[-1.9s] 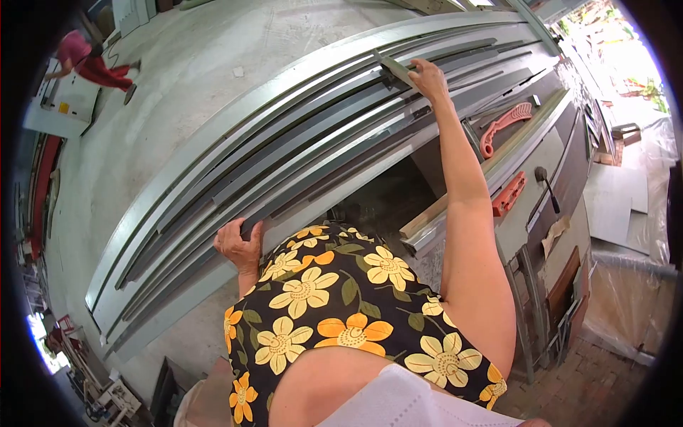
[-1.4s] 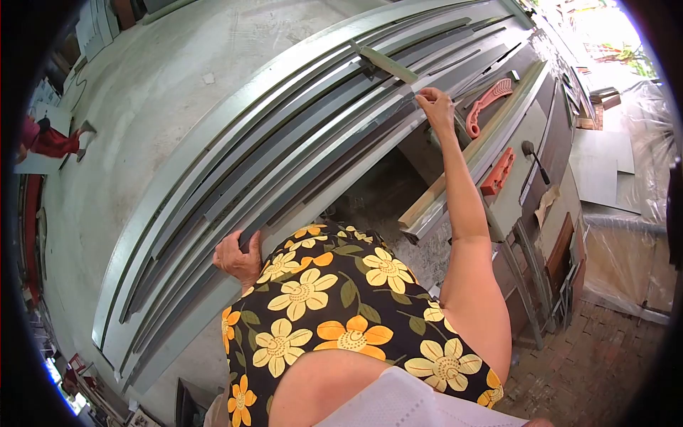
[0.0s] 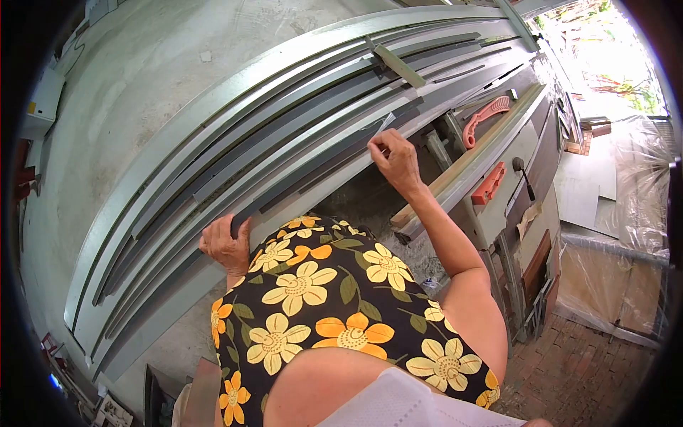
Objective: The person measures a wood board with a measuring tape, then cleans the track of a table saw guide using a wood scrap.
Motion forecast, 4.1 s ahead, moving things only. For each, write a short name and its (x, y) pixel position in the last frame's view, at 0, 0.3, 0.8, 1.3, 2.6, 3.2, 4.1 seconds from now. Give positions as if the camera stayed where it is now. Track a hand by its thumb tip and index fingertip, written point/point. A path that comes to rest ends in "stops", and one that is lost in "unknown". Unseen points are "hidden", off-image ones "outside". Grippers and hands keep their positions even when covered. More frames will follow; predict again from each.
thin clear film strip: (384, 124) (347, 149) (330, 170) (430, 171) hidden hidden hidden
right hand: (371, 145)/(374, 144) (326, 196)/(328, 194) (375, 146)/(378, 140) (445, 147)/(447, 151) (407, 102)/(408, 112) (411, 105)/(409, 110) (428, 98)/(421, 103)

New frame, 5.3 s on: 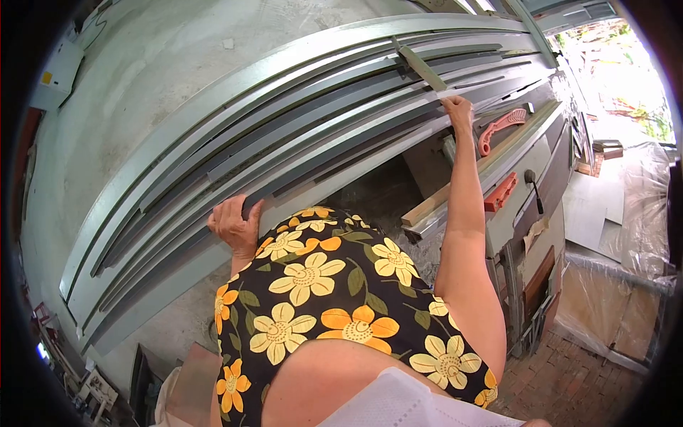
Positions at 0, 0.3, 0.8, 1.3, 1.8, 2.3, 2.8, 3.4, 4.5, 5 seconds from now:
clear protective film with blue print: hidden hidden hidden (279, 189) (279, 190) (279, 190) (279, 191) (280, 189) (326, 167) (341, 168)
left hand: (261, 203)/(244, 197) (258, 203)/(243, 196) (258, 202)/(248, 197) (271, 202)/(258, 198) (274, 203)/(258, 200) (275, 204)/(260, 201) (275, 205)/(261, 201) (275, 204)/(261, 199) (274, 205)/(260, 200) (276, 197)/(268, 193)
right hand: (444, 98)/(445, 102) (443, 92)/(442, 102) (425, 118)/(425, 120) (421, 132)/(421, 131) (447, 118)/(451, 113) (448, 106)/(449, 106) (450, 106)/(451, 108) (445, 108)/(449, 107) (358, 172)/(362, 168) (295, 228)/(294, 228)

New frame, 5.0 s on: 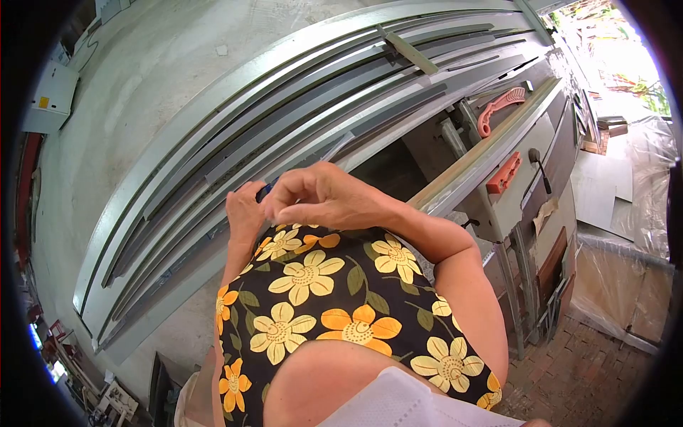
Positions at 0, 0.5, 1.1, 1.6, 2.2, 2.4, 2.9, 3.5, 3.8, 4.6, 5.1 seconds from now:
long dark gray strip: (269, 187) (264, 192) (290, 171) (287, 185) (287, 185) (278, 182) (237, 209) (217, 226) (212, 232) (188, 258) (187, 260)
clear protective film with blue print: (329, 153) (304, 156) (327, 159) (314, 169) (304, 135) (285, 132) (207, 238) (161, 265) (178, 237) (156, 364) (142, 314)
left hand: (273, 194)/(266, 191) (240, 226)/(223, 212) (274, 196)/(261, 182) (308, 179)/(289, 148) (286, 158)/(307, 171) (268, 159)/(288, 175) (129, 302)/(142, 307) (189, 249)/(179, 243) (226, 228)/(216, 227) (145, 378)/(147, 379) (150, 311)/(145, 311)
right hand: (284, 217)/(285, 219) (429, 94)/(413, 102) (234, 248)/(237, 249) (232, 289)/(227, 278) (389, 107)/(382, 86) (390, 115)/(383, 103) (391, 115)/(383, 101) (390, 115)/(382, 94) (333, 147)/(318, 124) (299, 171)/(288, 161) (285, 187)/(268, 174)

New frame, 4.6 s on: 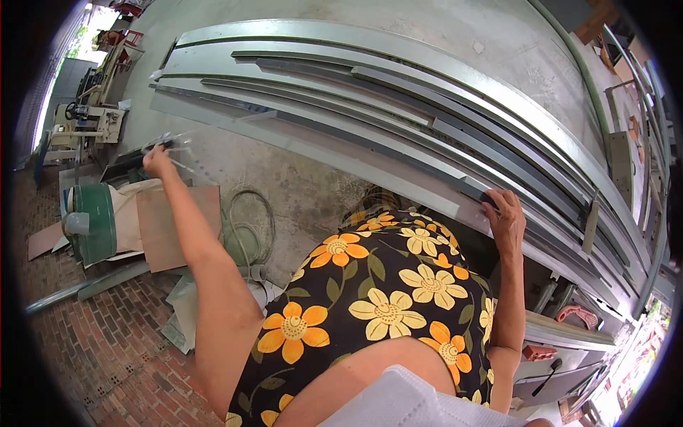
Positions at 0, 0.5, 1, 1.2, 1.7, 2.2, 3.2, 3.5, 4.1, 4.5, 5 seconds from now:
long dark gray strip: (361, 142) (359, 142) (358, 143) (353, 144) (365, 163) (364, 167) (351, 168) (358, 155) (367, 147) (368, 142) (364, 141)
clear protective film with blue print: (184, 149) (242, 111) (287, 113) (237, 117) (191, 145) (169, 159) (271, 147) (270, 137) (173, 136) (86, 166) (45, 206)
left hand: (160, 144)/(161, 147) (252, 120)/(246, 113) (295, 119)/(289, 115) (247, 115)/(250, 114) (171, 140)/(175, 138) (154, 152)/(156, 147) (273, 150)/(268, 154) (280, 135)/(279, 140) (147, 142)/(148, 142) (59, 204)/(62, 194) (34, 275)/(31, 263)
right hand: (487, 206)/(491, 193) (470, 202)/(476, 182) (442, 188)/(443, 168) (452, 189)/(451, 173) (508, 224)/(510, 209) (532, 239)/(534, 223) (471, 213)/(470, 195) (490, 213)/(490, 197) (506, 220)/(508, 202) (511, 217)/(511, 199) (512, 216)/(513, 198)

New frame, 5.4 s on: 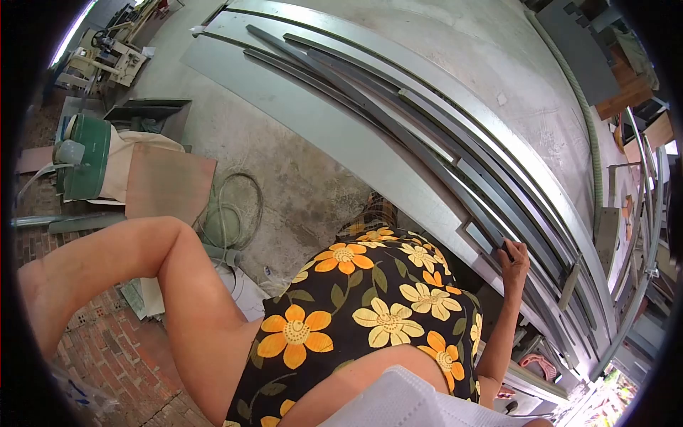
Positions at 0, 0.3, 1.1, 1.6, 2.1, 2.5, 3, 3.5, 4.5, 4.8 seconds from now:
metal try square: (569, 287) (569, 287) (569, 287) (569, 287) (569, 287) (569, 287) (569, 287) (569, 287) (591, 316) (538, 412)
long dark gray strip: (395, 128) (409, 140) (481, 234) (548, 313) stops
clear protective film with blue print: hidden (92, 113) (349, 141) (533, 252) (570, 336) (517, 351) hidden hidden hidden hidden
right hand: (500, 253)/(506, 239) (499, 253)/(505, 239) (485, 249)/(490, 237) (510, 299)/(533, 250) (552, 357)/(558, 353) (517, 369)/(527, 363) (515, 355)/(524, 349) (532, 321)/(539, 315) (579, 326)/(585, 327) (528, 408)/(529, 412)

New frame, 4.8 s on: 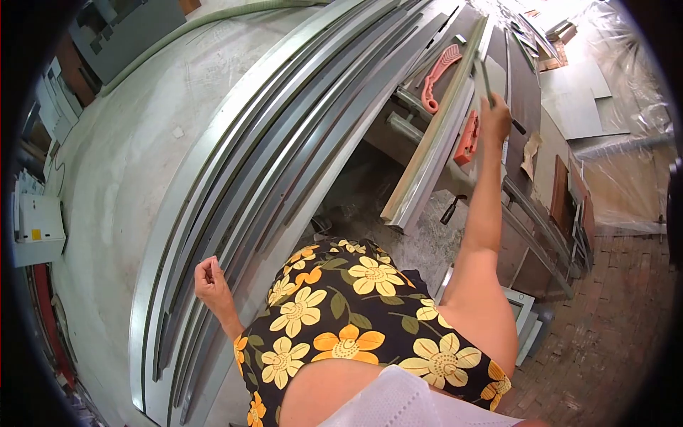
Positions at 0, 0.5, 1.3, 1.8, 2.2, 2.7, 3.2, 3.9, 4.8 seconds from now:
metal try square: (486, 83) (483, 157) stops
long dark gray strip: (260, 217) (260, 217) (243, 248) (261, 231) (271, 219) (269, 217) (266, 216) (275, 197) (255, 232)
left hand: (213, 261)/(215, 260) (213, 255)/(213, 255) (231, 287)/(216, 282) (242, 287)/(232, 280) (264, 252)/(254, 244) (274, 227)/(263, 218) (272, 221)/(261, 216) (279, 205)/(270, 199) (245, 235)/(236, 227)
right hand: (481, 97)/(488, 93) (486, 163)/(495, 160) (323, 157)/(313, 140) (317, 165)/(306, 147) (330, 155)/(322, 136) (336, 180)/(326, 158) (326, 191)/(320, 164) (325, 197)/(320, 170) (308, 194)/(301, 174)

